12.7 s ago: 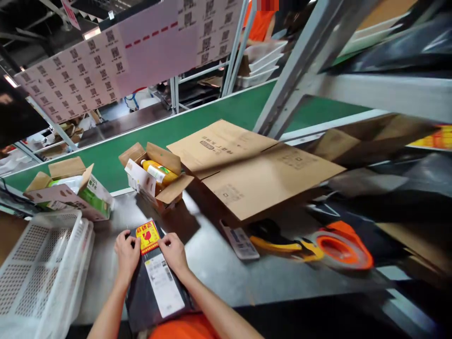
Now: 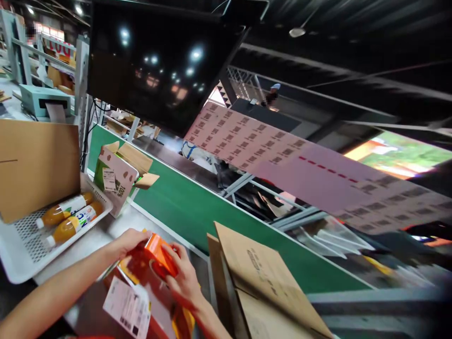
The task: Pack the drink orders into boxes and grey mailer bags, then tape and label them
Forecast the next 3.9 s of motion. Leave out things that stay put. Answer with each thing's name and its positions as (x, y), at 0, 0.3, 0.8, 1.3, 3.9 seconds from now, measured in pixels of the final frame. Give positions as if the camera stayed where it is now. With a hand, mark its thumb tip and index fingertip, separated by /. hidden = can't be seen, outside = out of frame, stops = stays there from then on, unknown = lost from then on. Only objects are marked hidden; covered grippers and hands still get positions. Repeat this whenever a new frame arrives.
orange and white juice box: (152, 297) (153, 291) (158, 294) (152, 285) (180, 305)
orange tape dispenser: (158, 256) (152, 249) (150, 256) (155, 257) outside
white shipping label: (127, 307) (127, 307) (127, 307) (127, 307) (152, 312)
left hand: (154, 230)/(151, 244) (143, 231)/(136, 240) (120, 250)/(117, 253) outside/(190, 325) (166, 299)/(143, 312)
right hand: (165, 269)/(159, 246) (152, 259)/(146, 243) (153, 260)/(149, 254) (160, 261)/(154, 253) outside

